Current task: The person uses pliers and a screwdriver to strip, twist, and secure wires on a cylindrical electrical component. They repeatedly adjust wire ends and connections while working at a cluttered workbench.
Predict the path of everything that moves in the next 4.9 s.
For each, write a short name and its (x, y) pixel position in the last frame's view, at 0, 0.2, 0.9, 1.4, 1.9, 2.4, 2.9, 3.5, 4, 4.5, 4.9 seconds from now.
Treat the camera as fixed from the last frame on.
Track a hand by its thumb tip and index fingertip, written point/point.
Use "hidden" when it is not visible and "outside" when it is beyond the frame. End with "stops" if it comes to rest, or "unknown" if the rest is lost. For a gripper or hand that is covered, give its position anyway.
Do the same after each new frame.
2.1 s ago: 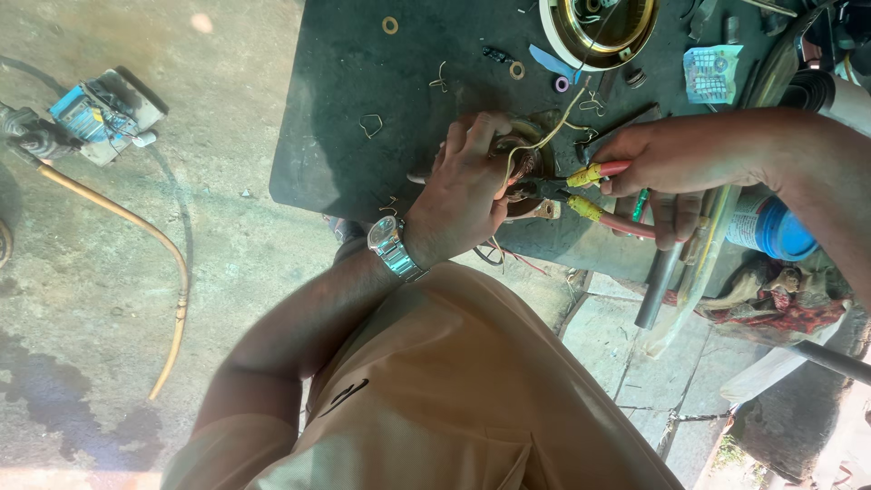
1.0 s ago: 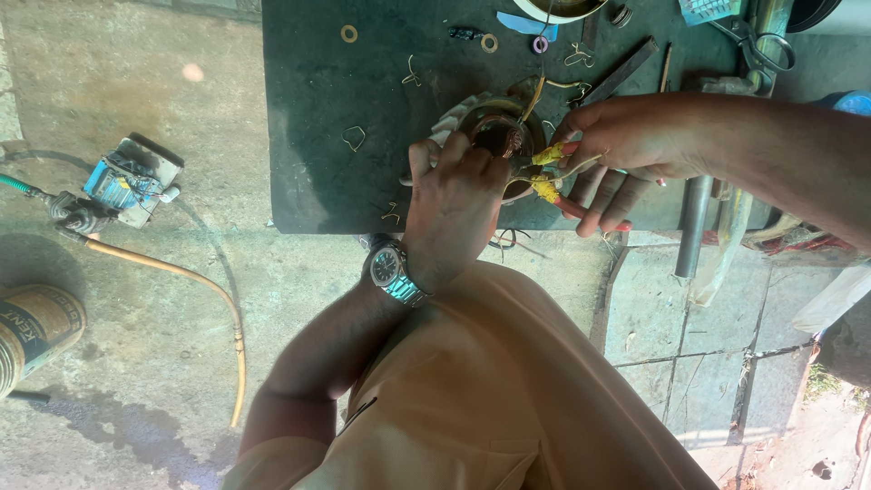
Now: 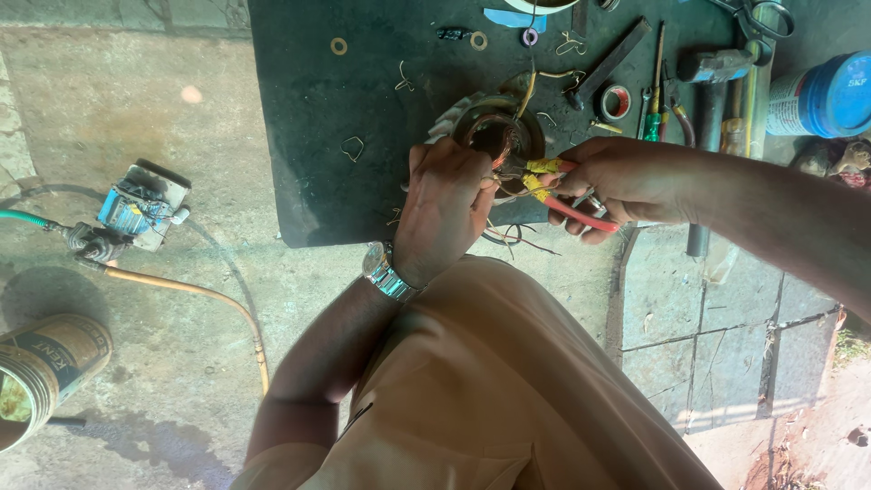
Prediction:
red and yellow handled pliers: (540, 178) (542, 173) (583, 191) (620, 165) (620, 178) (657, 170) (653, 211) (625, 231) (572, 187) (554, 146) (554, 137)
cylindrical motor stator housing: (493, 143) (498, 143) (584, 142) (584, 142) (584, 142) (584, 142) (584, 142) (584, 142) (584, 142) (562, 137) (531, 134)
yellow wire piece: (524, 191) (529, 194) (481, 190) (502, 174) (549, 205) (515, 216) (314, 60) outside outside stops
left hand: (494, 184)/(483, 183) (493, 184)/(485, 182) (507, 187)/(502, 181) (553, 181)/(560, 164) (574, 196)/(589, 186) (552, 195)/(548, 189) (362, 69)/(334, 48) outside (420, 85)/(411, 69) (507, 168)/(518, 121) (490, 178)/(496, 114)
right hand: (548, 182)/(545, 191) (542, 208)/(554, 211) (614, 193)/(614, 212) (601, 197)/(622, 168) (596, 197)/(629, 168) (634, 167)/(659, 160) (652, 198)/(659, 198) (619, 221)/(625, 217) (579, 212)/(591, 168) (569, 172)/(584, 127) (557, 172)/(561, 137)

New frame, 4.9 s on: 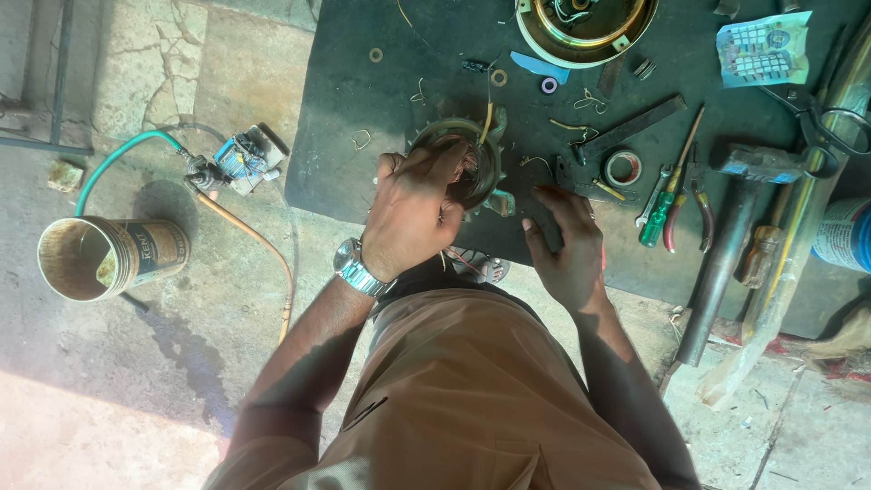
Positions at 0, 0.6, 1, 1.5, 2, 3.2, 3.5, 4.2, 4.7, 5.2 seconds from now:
red and yellow handled pliers: (566, 197) (578, 224) stops
cylindrical motor stator housing: (455, 165) (439, 171) (437, 169) (441, 168) (452, 168) (451, 165) (450, 163) (420, 179) (400, 182) (415, 213)
left hand: (445, 201)/(459, 146) (461, 195)/(473, 154) (472, 233)/(469, 160) (468, 215)/(473, 159) (468, 211)/(479, 179) (461, 217)/(464, 189) (460, 216)/(466, 189) outside outside outside
right hand: (529, 223)/(537, 190) (508, 218)/(521, 170) (510, 220)/(523, 176) (513, 223)/(524, 178) (508, 219)/(518, 175) (479, 223)/(473, 188) (479, 218)/(474, 197) (467, 216)/(457, 186) (471, 226)/(460, 191) (479, 252)/(469, 218)

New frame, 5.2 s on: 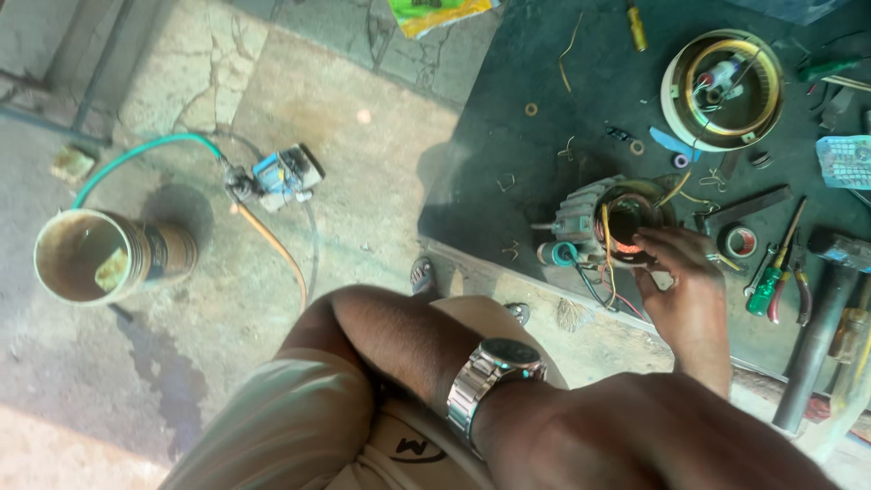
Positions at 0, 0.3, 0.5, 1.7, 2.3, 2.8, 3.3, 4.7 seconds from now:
cylindrical motor stator housing: (619, 222) (613, 230) (618, 213) (622, 189) (641, 188) (633, 196) (625, 179) (642, 185)
green handled screwdriver: (778, 259) (778, 259) (778, 259) (778, 259) (778, 259) (778, 259) (778, 259) (789, 237)
left hand: outside outside outside (603, 185)/(623, 155) (621, 180)/(641, 142) (637, 250)/(613, 137) (577, 188)/(687, 98) (630, 216)/(686, 120)
right hand: (636, 269)/(636, 234) (629, 277)/(630, 241) (633, 264)/(637, 228) (684, 222)/(700, 170) (666, 156)/(658, 132) (677, 175)/(681, 154) (661, 248)/(671, 227) (779, 269)/(800, 261)

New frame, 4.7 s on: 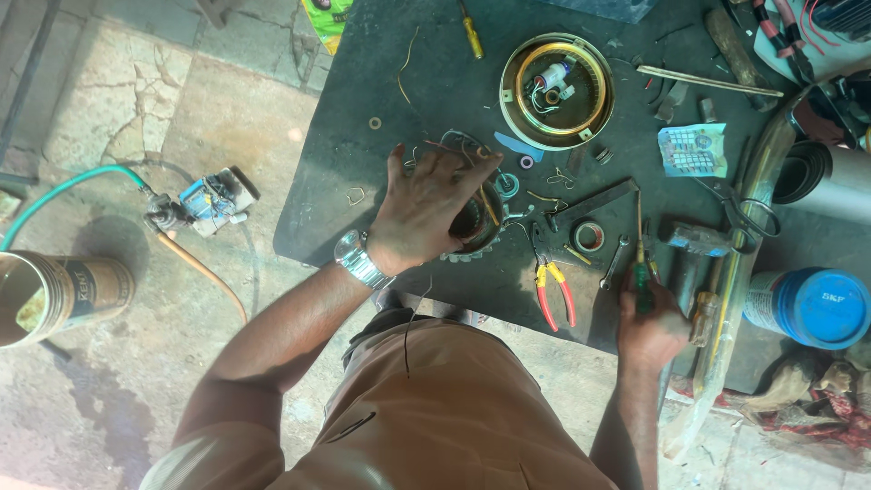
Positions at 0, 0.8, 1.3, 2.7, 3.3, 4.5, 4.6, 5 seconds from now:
green handled screwdriver: (641, 256) (536, 284) (527, 280) (515, 298) (527, 311) (516, 306) (515, 303) (529, 304)
left hand: (463, 243)/(492, 156) (457, 204)/(478, 158) (463, 185)/(480, 167) (487, 179)/(484, 178) stops
right hand: (633, 286)/(650, 278) (565, 312)/(600, 297) (559, 298)/(577, 282) (532, 361)/(532, 345) (530, 356)/(530, 351) (513, 364)/(515, 341) (518, 364)/(513, 344) (535, 358)/(526, 343)

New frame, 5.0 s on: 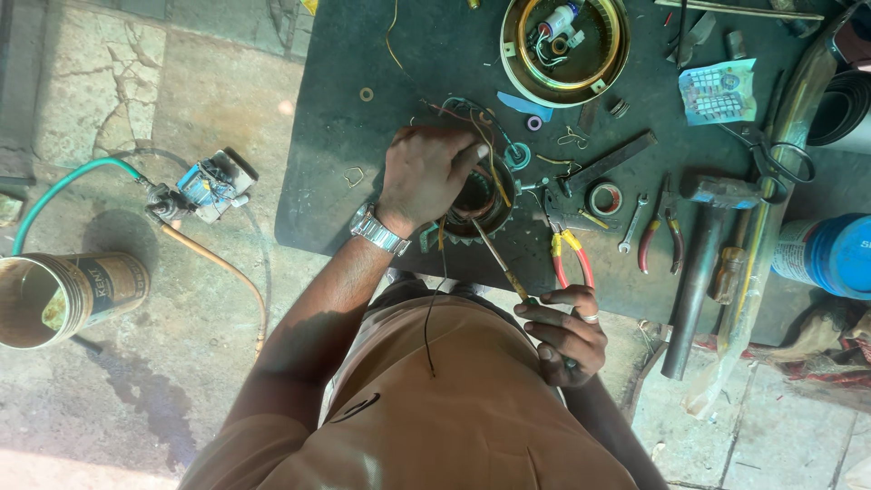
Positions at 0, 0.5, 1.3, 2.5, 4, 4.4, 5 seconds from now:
cylindrical motor stator housing: (472, 195) (470, 194) (461, 197) (477, 195) (481, 179) stops
green handled screwdriver: (523, 294) (517, 254) (484, 150) (634, 247) (630, 268) (632, 269) (596, 254)
left hand: (482, 147)/(477, 148) (472, 140)/(469, 145) (462, 142)/(464, 154) (477, 217)/(474, 212) (453, 218)/(446, 202) (443, 202)/(439, 196) (422, 206)/(447, 202)
right hand: (538, 339)/(528, 322) (518, 261)/(509, 246) (467, 87)/(475, 127) (722, 189)/(684, 223) (662, 219)/(648, 243) (662, 220)/(650, 244) (558, 235)/(562, 231)

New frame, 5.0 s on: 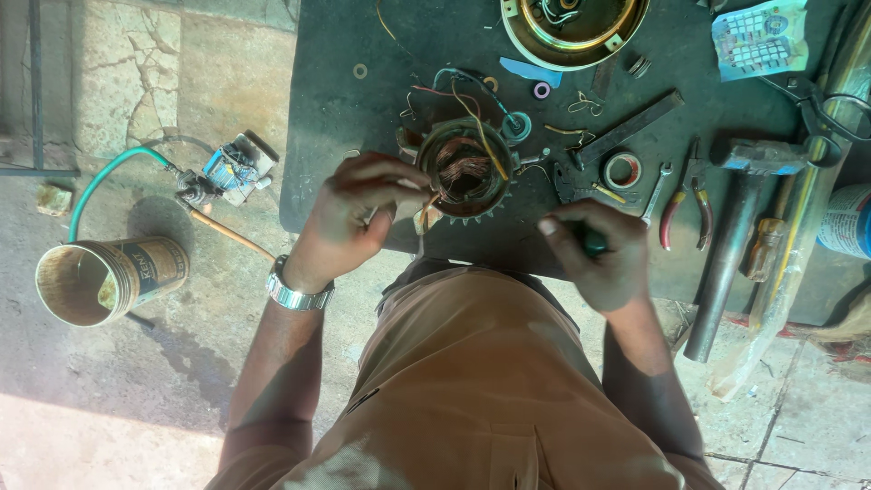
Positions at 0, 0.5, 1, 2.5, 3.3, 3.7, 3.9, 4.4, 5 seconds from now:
cylindrical motor stator housing: (464, 167) (465, 175) (460, 180) (457, 184) (455, 181) (452, 189) (457, 186) (459, 183) (463, 179)
green handled screwdriver: (592, 242) (554, 241) (534, 217) (519, 219) (528, 227) (550, 215) (564, 203) (541, 177) (661, 233)
left hand: (400, 199)/(426, 193) (446, 176)/(455, 139) (444, 161)/(453, 151) (463, 175)/(456, 166) (458, 193)/(453, 168) (483, 225)/(461, 162) (483, 236)/(465, 163) (484, 229)/(470, 179) (483, 233)/(474, 179)
right hand: (550, 222)/(555, 217) (468, 202)/(474, 193) (493, 192)/(495, 184) (486, 197)/(491, 197) (493, 213)/(499, 169) (484, 190)/(483, 172) (494, 179)/(489, 165) (524, 138)/(521, 140) (711, 188)/(729, 201)

